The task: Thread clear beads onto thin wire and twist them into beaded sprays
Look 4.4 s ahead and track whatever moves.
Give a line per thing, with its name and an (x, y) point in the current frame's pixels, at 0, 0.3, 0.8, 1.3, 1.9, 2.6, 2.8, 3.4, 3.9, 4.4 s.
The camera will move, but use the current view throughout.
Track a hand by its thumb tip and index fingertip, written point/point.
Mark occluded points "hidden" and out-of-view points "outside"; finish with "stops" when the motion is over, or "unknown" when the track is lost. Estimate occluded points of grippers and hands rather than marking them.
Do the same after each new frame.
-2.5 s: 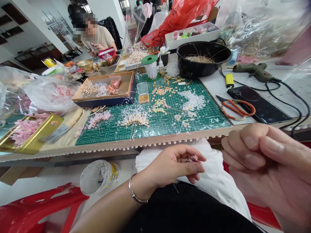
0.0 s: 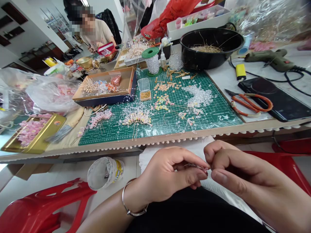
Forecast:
pastel beaded wire spray: (200, 168) (201, 169) (204, 171) (203, 165) (204, 166) (202, 167) (199, 164) (199, 163) (193, 162) (197, 181)
left hand: (216, 178)/(210, 173) (218, 178)/(213, 174) (221, 179)/(219, 179) (220, 179)/(204, 158) (211, 169)/(200, 163) (207, 161)/(200, 163) (203, 158)/(198, 159) (201, 159)/(196, 160) (204, 163)/(201, 164) (208, 172)/(202, 175)
right hand: (208, 171)/(216, 188) (209, 172)/(218, 189) (211, 174)/(219, 184) (211, 167)/(212, 177) (211, 168)/(212, 181) (206, 169)/(207, 158) (213, 168)/(206, 162) (201, 166)/(205, 166) (204, 167)/(195, 155) (204, 163)/(202, 170)

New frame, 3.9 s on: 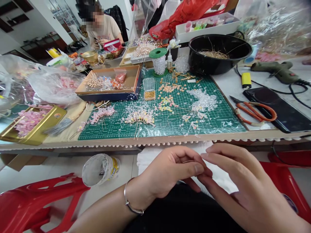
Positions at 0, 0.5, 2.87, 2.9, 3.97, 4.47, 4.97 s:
pastel beaded wire spray: (198, 166) (202, 185) (196, 154) (198, 153) (225, 181) (216, 180) (213, 146)
left hand: (210, 167)/(206, 168) (214, 177)/(207, 179) (199, 149)/(197, 150) (201, 149)/(198, 150) (197, 158)/(192, 162) (213, 190)/(212, 180) (210, 151)/(210, 154)
right hand: (209, 171)/(202, 159) (209, 167)/(207, 174) (214, 161)/(212, 143) (210, 162)/(208, 148) (236, 186)/(239, 190) (228, 182)/(240, 188) (227, 152)/(219, 153)

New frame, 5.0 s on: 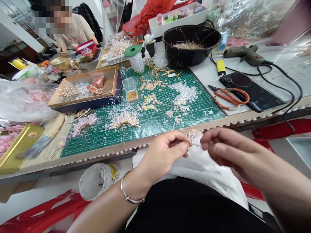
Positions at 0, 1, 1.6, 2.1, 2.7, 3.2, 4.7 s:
pastel beaded wire spray: (193, 139) (198, 152) (194, 157) (196, 156) (197, 165) (192, 154) (194, 162)
left hand: (191, 145)/(191, 148) (187, 155)/(192, 159) (188, 160)/(192, 164) (198, 157)/(191, 166) (196, 175)/(192, 179) (193, 152)/(188, 161) (195, 159)/(187, 168)
right hand: (205, 143)/(200, 145) (190, 160)/(195, 161) (194, 157)/(196, 162) (198, 161)/(197, 163) (198, 170)/(202, 178) (204, 160)/(203, 167) unknown

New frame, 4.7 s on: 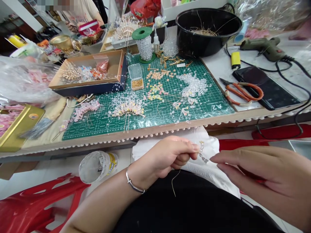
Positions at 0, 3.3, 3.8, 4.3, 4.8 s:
pastel beaded wire spray: (202, 153) hidden hidden (141, 139) (133, 142)

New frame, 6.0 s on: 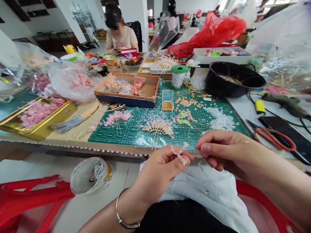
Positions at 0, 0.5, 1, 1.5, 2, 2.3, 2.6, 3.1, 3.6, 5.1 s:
pastel beaded wire spray: (183, 157) (228, 174) (255, 188) (256, 188) (263, 193) (254, 187) (247, 185) (250, 195) (243, 191) (240, 186)
clear bead strand: (177, 127) (244, 199) (267, 231) outside outside (277, 228) (257, 222) (247, 232) (233, 223) hidden
left hand: (192, 157)/(190, 160) (248, 184)/(231, 181) (282, 197)/(267, 196) (287, 199)/(262, 192) (309, 214)/(269, 208) (288, 203)/(255, 202) (291, 209)/(254, 202) (279, 230)/(248, 212) (269, 221)/(245, 209) (276, 217)/(247, 201)

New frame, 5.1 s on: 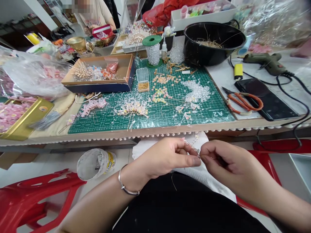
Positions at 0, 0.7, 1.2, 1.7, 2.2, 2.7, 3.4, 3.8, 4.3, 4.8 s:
pastel beaded wire spray: (195, 149) (197, 151) (196, 155) (191, 151) (197, 158) (197, 157) (201, 163) (202, 165) (202, 166) hidden
clear bead strand: hidden (207, 178) (200, 148) (189, 179) (182, 175) hidden hidden hidden hidden hidden
left hand: (211, 167)/(197, 160) (196, 164)/(196, 164) (210, 174)/(196, 168) (188, 147)/(186, 154) (196, 158)/(198, 167) (198, 161)/(192, 170) (203, 170)/(199, 177) (193, 161)/(199, 162) (196, 157)/(189, 164) (209, 154)/(206, 162)
right hand: (203, 159)/(206, 166) (198, 154)/(200, 167) (205, 167)/(203, 171) (215, 165)/(217, 174) (203, 159)/(202, 165) (201, 161)/(204, 167) (201, 167)/(205, 178) (201, 163)/(208, 177) (202, 166)/(208, 181) (206, 149)/(210, 163)

